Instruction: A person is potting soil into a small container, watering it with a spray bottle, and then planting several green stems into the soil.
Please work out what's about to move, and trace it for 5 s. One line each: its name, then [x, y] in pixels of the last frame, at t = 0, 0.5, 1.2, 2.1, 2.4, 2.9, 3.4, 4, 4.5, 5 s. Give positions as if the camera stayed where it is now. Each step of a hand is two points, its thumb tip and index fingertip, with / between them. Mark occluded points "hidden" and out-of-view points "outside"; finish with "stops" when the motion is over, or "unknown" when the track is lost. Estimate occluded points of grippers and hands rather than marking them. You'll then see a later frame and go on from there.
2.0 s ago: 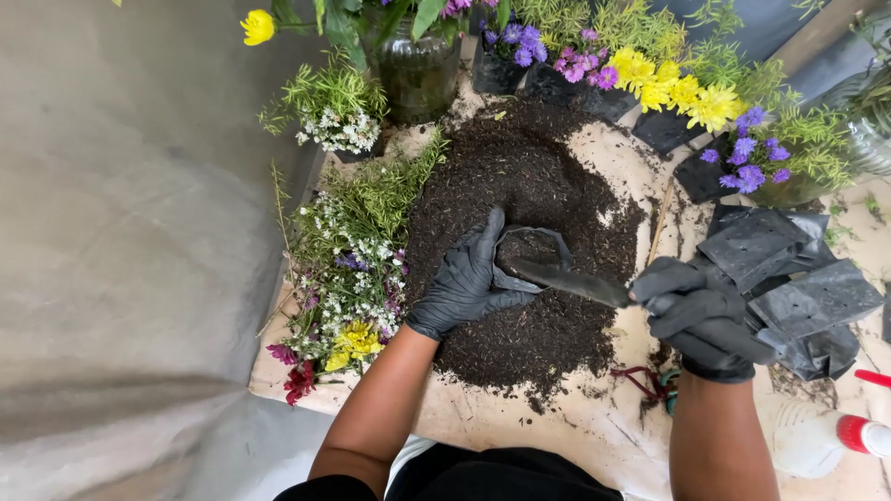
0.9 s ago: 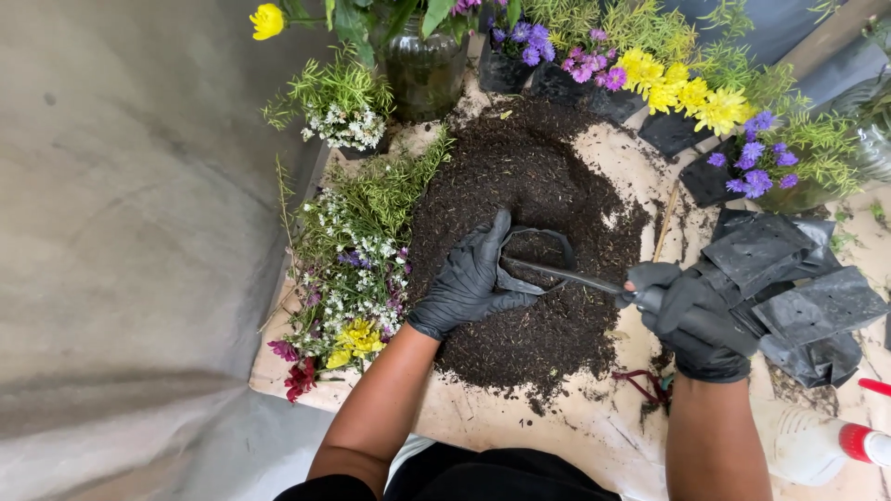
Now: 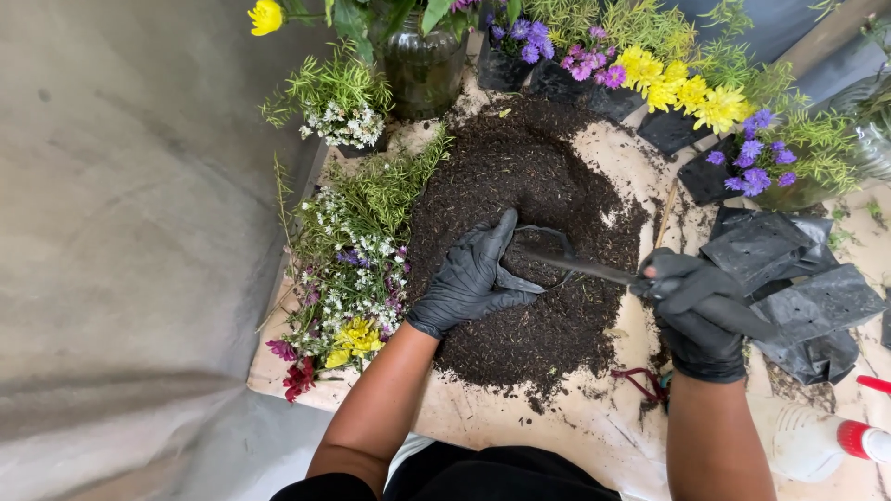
dark garden trowel: [640, 284] [700, 267] [641, 284] [670, 291] [698, 265] [661, 255] [647, 299] [643, 285] [655, 273] [662, 278]
right hand: [668, 305]/[663, 314] [726, 273]/[727, 288] [654, 274]/[661, 271] [693, 280]/[692, 278] [726, 256]/[722, 240] [668, 254]/[670, 246] [671, 314]/[665, 312] [671, 305]/[677, 290] [686, 295]/[699, 265] [698, 308]/[676, 289]

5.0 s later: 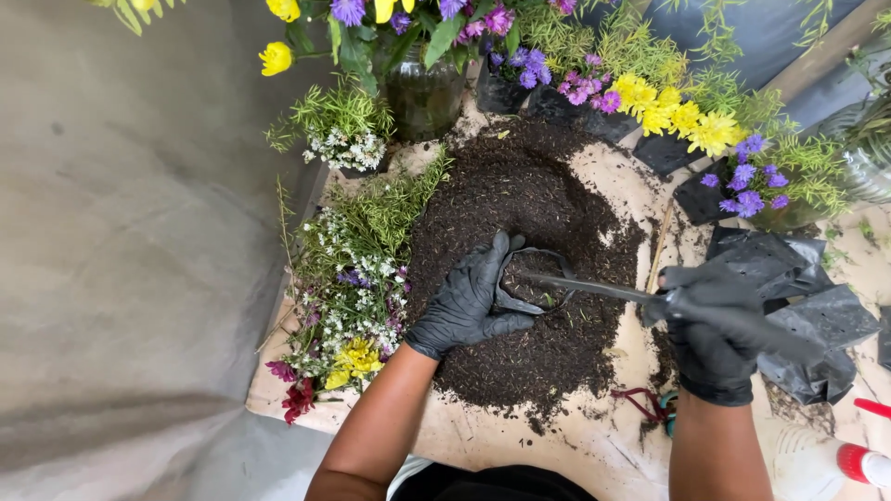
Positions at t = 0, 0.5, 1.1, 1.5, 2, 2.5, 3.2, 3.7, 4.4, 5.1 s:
dark garden trowel: [660, 302] [650, 310] [650, 284] [659, 306] [690, 309] [611, 329] [667, 313] [639, 319] [635, 310] [637, 274]
left hand: [533, 323]/[502, 238] [487, 281]/[499, 246] [498, 276]/[504, 272] [511, 308]/[506, 271] [529, 326]/[512, 242] [526, 324]/[503, 247] [526, 322]/[504, 243] [526, 319]/[507, 244] [526, 316]/[503, 243] [530, 325]/[500, 240]
right hand: [696, 332]/[674, 313] [684, 329]/[674, 312] [677, 297]/[694, 277] [694, 311]/[718, 319] [621, 299]/[794, 399] [606, 368]/[609, 351] [691, 315]/[717, 282] [654, 340]/[652, 317] [645, 323]/[659, 303] [658, 282]/[656, 271]

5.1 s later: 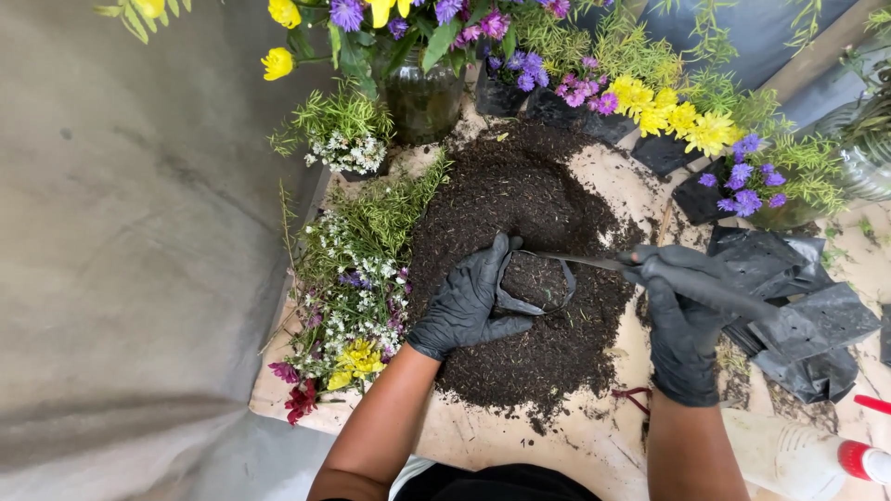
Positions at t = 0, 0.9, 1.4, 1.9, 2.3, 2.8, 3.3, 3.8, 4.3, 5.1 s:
dark garden trowel: [638, 270] [653, 297] [646, 287] [673, 266] [673, 286] [671, 301] [649, 285] [641, 293] [629, 280] [636, 285]
right hand: [658, 278]/[656, 266] [672, 323]/[761, 337] [661, 297]/[693, 279] [686, 278]/[720, 271] [701, 296]/[729, 286] [715, 300]/[718, 275] [679, 287]/[681, 260] [668, 307]/[688, 278] [669, 287]/[666, 258] [661, 293]/[670, 266]

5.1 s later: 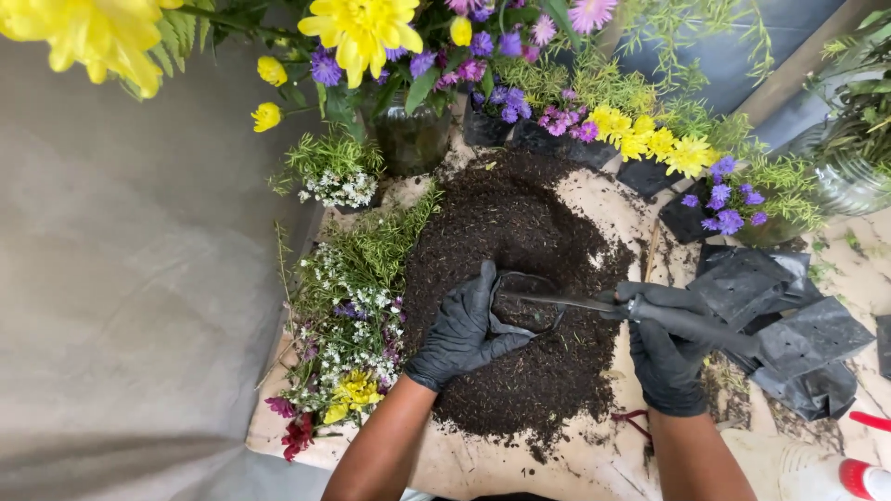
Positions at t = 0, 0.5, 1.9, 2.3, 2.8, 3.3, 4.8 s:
dark garden trowel: [624, 309] [696, 349] [592, 361] [663, 338] [620, 356] [655, 332] [636, 346]
left hand: [525, 342]/[488, 261] [527, 353]/[488, 264] [492, 297]/[497, 241] [532, 364]/[487, 252] [534, 355]/[490, 258] [538, 361]/[493, 257] [532, 356]/[492, 257]
right hand: [648, 315]/[654, 289] [702, 366]/[706, 362] [598, 368]/[617, 357] [700, 357]/[734, 340] [644, 374]/[666, 354] [663, 311]/[674, 307] [628, 332]/[657, 309]

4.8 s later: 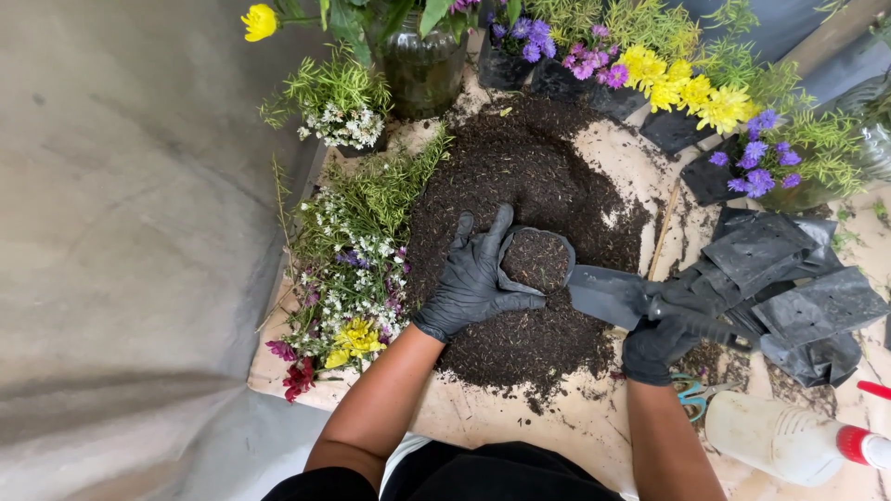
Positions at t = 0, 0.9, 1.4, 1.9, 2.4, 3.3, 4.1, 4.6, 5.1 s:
dark garden trowel: [645, 305] [644, 290] [636, 296] [644, 299] [692, 293] [638, 275] [645, 303] [651, 297] [636, 299]
left hand: [541, 307]/[506, 203] [543, 306]/[508, 203] [541, 306]/[506, 204] [541, 307]/[506, 203] [543, 307]/[509, 207] [540, 307]/[507, 211] [536, 301]/[508, 216] [535, 298]/[512, 223] [537, 300]/[514, 223]
right hand: [638, 290]/[670, 268] [658, 305]/[680, 278] [657, 310]/[635, 279] [661, 300]/[682, 276] [724, 286]/[712, 274] [649, 291]/[656, 280] [796, 359]/[673, 339] [668, 324]/[673, 313] [657, 308]/[655, 307]

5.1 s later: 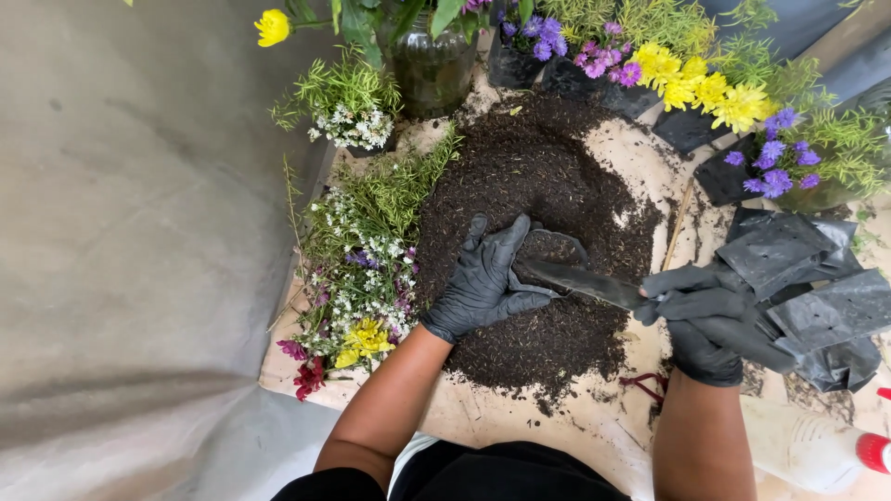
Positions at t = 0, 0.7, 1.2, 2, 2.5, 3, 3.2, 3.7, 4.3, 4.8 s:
dark garden trowel: [649, 303] [660, 242] [668, 339] [663, 237] [643, 320] [634, 327] [631, 327] [621, 322] [684, 362] [620, 308]
left hand: [546, 303]/[524, 224] [551, 306]/[509, 220] [551, 308]/[512, 215] [552, 309]/[506, 223] [491, 263]/[458, 200] [490, 284]/[470, 210] [508, 286]/[486, 209] [508, 286]/[502, 205] [498, 235]/[556, 213] [520, 222]/[562, 196]
right hand: [670, 313]/[667, 311] [719, 274]/[661, 227] [652, 349]/[622, 332] [682, 236]/[676, 225] [627, 346]/[611, 331] [630, 358]/[601, 331] [626, 355]/[611, 335] [643, 383]/[581, 329] [699, 361]/[687, 344] [650, 302]/[627, 287]

